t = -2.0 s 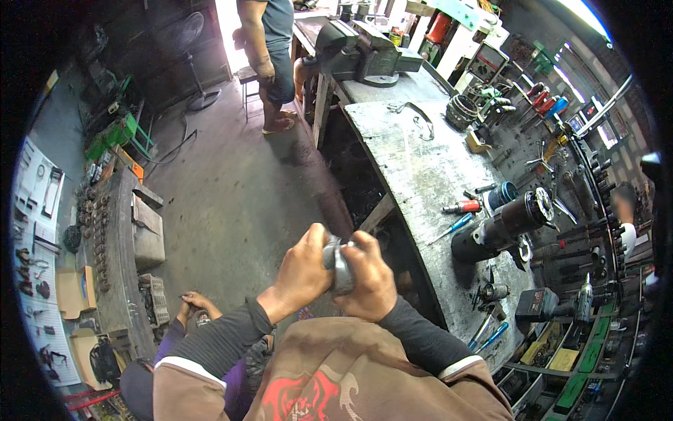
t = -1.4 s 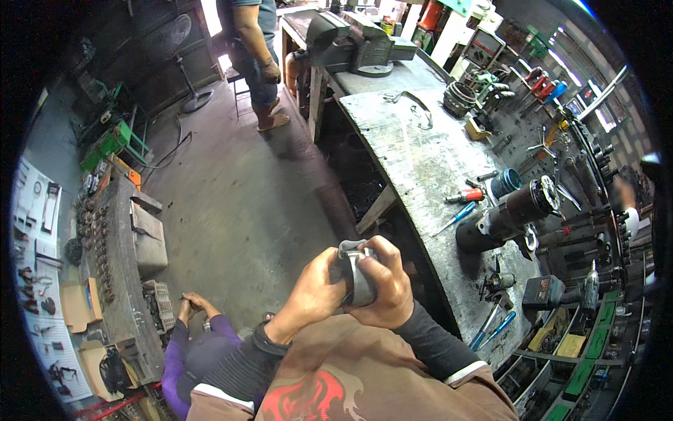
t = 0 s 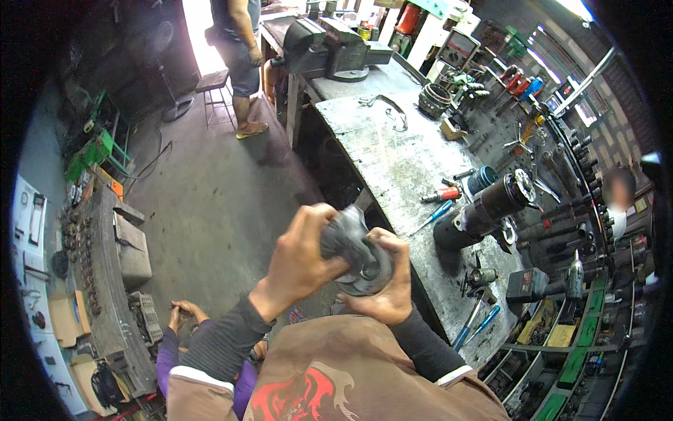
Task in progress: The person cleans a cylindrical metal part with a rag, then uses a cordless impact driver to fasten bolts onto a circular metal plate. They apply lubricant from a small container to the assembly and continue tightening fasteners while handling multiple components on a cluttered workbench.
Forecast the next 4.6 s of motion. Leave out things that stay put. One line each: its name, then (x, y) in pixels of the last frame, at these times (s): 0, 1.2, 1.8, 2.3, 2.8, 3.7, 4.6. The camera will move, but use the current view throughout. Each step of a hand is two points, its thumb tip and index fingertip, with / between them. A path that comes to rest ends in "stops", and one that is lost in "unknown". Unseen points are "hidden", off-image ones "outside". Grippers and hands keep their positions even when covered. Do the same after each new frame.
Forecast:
round metal end cap: (366, 267) (350, 285) (355, 283) (374, 276) (343, 285) (347, 243) (318, 193)
grey-green rag: (345, 238) (341, 219) (342, 257) (330, 245) (323, 249) (334, 213) (304, 187)
left hand: (323, 247)/(320, 217) (335, 229)/(342, 226) (339, 270)/(349, 255) (314, 248)/(345, 246) (308, 252)/(336, 253) (323, 213)/(333, 198) (299, 163)/(314, 175)
right hand: (341, 297)/(377, 239) (347, 309)/(339, 255) (355, 295)/(352, 256) (356, 318)/(374, 237) (342, 309)/(358, 253) (342, 244)/(335, 227) (348, 190)/(333, 193)

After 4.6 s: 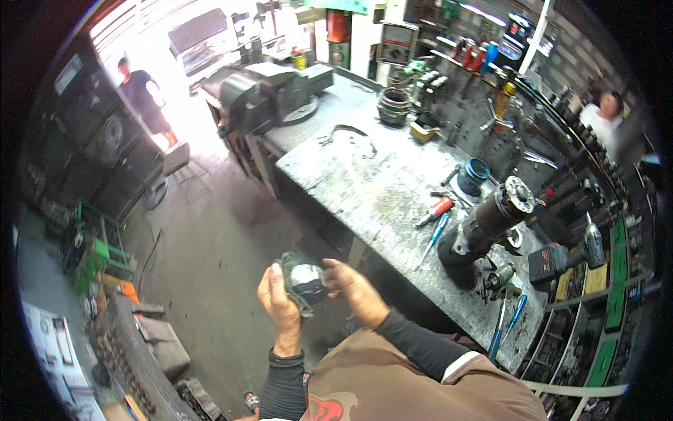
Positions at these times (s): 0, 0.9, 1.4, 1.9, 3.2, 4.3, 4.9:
round metal end cap: (307, 283) (296, 188) (284, 158) (292, 154) (310, 154) stops
grey-green rag: (291, 282) (303, 172) (273, 173) (278, 167) (313, 139) (305, 136) (312, 133)
orange hacksaw blade: hidden (354, 185) (356, 192) (363, 202) (378, 201) (367, 211) (372, 204)
left hand: (277, 263)/(297, 265) (267, 170)/(303, 174) (269, 140)/(298, 149) (281, 133)/(302, 149) (301, 136)/(316, 145) (288, 142)/(314, 136) (291, 135)/(318, 134)
right hand: (336, 263)/(324, 263) (358, 189)/(360, 185) (355, 183)/(358, 179) (339, 174)/(338, 162) (327, 163)/(331, 163) (326, 168)/(324, 170) (326, 164)/(324, 158)

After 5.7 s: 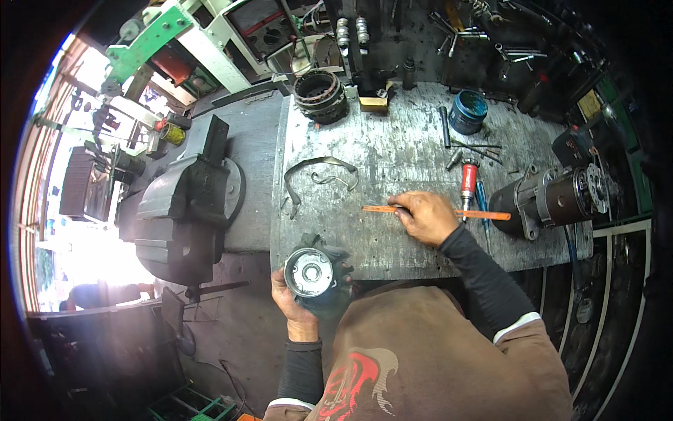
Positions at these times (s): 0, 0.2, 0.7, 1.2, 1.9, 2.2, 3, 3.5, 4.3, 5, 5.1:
round metal end cap: (309, 273) (315, 272) (357, 251) (361, 259) (362, 252) (366, 245) (400, 241) (404, 246) (489, 280) (561, 183) (556, 177)
grey-green rag: (330, 290) (337, 291) (307, 267) (349, 271) (354, 255) (326, 251) (394, 243) (369, 234) (410, 262) hidden hidden
orange hacksaw blade: (436, 213) (432, 214) (430, 230) stops
left hand: (283, 269)/(299, 256) (286, 269)/(304, 258) (274, 260)/(306, 246) (351, 255)/(332, 224) (343, 243)/(353, 235) (361, 238)/(355, 226) (357, 212)/(369, 201) (370, 222)/(394, 210) (412, 243)/(420, 241) (613, 226)/(560, 138) (624, 217)/(544, 133)
right hand: (395, 219)/(387, 205) (390, 235)/(385, 206) (354, 291)/(350, 225) (364, 284)/(346, 234) (365, 275)/(346, 228) (375, 270)/(367, 218) (392, 246)/(390, 202) (427, 281)/(415, 209) (496, 312)/(525, 249) (610, 218)/(594, 117) (622, 207)/(593, 105)

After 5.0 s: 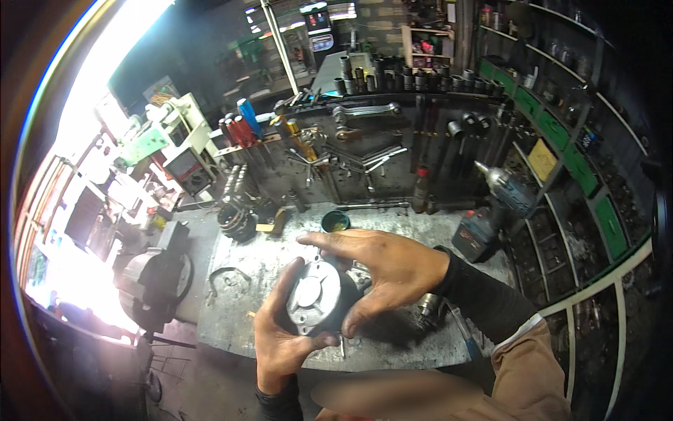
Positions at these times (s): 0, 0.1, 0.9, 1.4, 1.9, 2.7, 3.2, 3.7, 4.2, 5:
round metal end cap: (319, 298) (296, 293) (286, 306) (307, 310) (340, 312) (343, 317) (339, 311) (335, 304) stops
left hand: (339, 342)/(297, 261) (300, 333)/(284, 260) (317, 340)/(269, 278) (352, 357)/(282, 272) (377, 351)/(316, 281) (362, 342)/(330, 289) (378, 329)/(350, 283) (329, 329)/(326, 302) (347, 272)/(348, 269) (312, 281)/(311, 273)
right hand: (356, 333)/(307, 235) (362, 322)/(314, 220) (381, 312)/(369, 263) (383, 306)/(376, 264) (363, 350)/(348, 284) (356, 345)/(347, 291) (256, 287)/(235, 246) (382, 255)/(380, 249) (368, 276)/(367, 269) (358, 343)/(348, 322)

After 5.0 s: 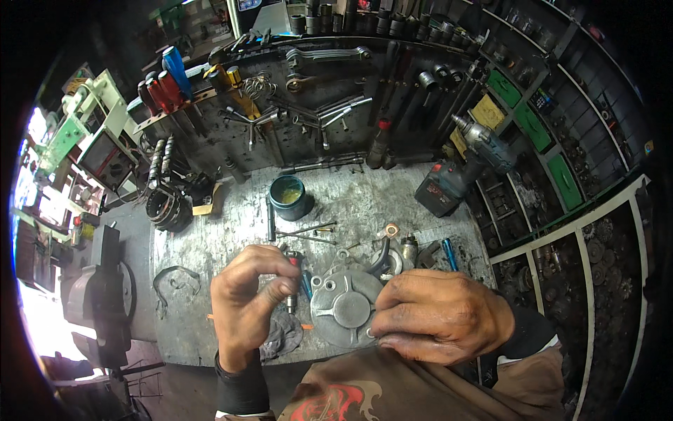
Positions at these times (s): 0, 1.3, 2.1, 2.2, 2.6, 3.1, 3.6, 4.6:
round metal end cap: (349, 308) (349, 308) (349, 308) (349, 308) (349, 308) (343, 324) (346, 319) (328, 306)
starter motor body: (342, 282) (342, 282) (342, 282) (342, 282) (342, 282) (341, 271) (346, 263) (357, 288)
long through bolt: (309, 238) (309, 238) (309, 238) (309, 238) (309, 238) (309, 238) (309, 238) (361, 188)
small dark screw: (293, 285) (331, 290) (334, 287) (338, 282) (337, 284) (332, 269) stops
left hand: (297, 279)/(291, 268) (328, 297)/(326, 275) (321, 293)/(323, 276) (320, 295)/(325, 278) (320, 304)/(311, 283) (356, 335)/(313, 295) (367, 334)/(323, 289) (348, 324)/(327, 272)
right hand: (392, 348)/(376, 328) (373, 347)/(371, 325) (374, 345)/(371, 327) (372, 348)/(374, 329) (423, 246)/(404, 208) (367, 357)/(334, 268) (380, 344)/(321, 268) (368, 173)/(367, 164)

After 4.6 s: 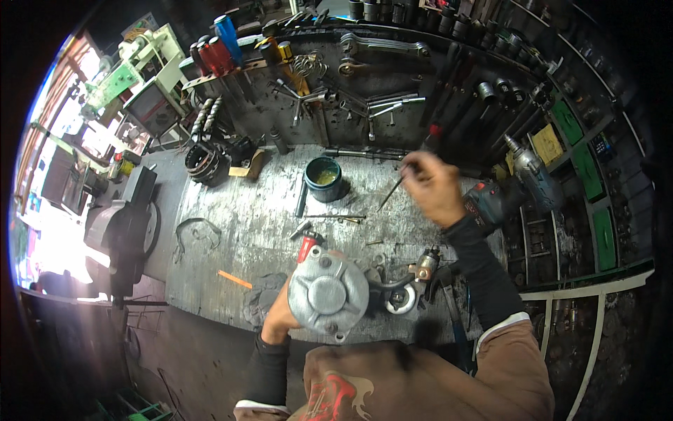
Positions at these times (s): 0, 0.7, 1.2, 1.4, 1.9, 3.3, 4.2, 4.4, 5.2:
round metal end cap: (327, 295) (316, 285) (316, 285) (316, 285) (325, 284) (325, 293) stops
starter motor body: (363, 286) (340, 300) stops
long through bolt: (395, 187) (355, 388) hidden hidden hidden hidden hidden hidden hidden
long through bolt: (336, 217) (336, 217) (336, 217) (336, 217) (336, 217) (336, 217) (338, 218) (339, 217) (314, 205)
left hand: (342, 318)/(338, 262) (335, 339)/(281, 258) (336, 319)/(293, 257) (337, 317)/(297, 255) (347, 331)/(324, 248) (264, 285)/(284, 221) (322, 219)/(324, 216) (324, 219)/(325, 215) (314, 237)/(317, 219)
right hand: (405, 174)/(406, 165) (423, 288)/(383, 240) (354, 363)/(347, 357) (352, 348)/(354, 335) (308, 346)/(307, 227) (338, 345)/(371, 317) (359, 362)/(370, 345) (362, 356)/(374, 344) (298, 182)/(261, 116)

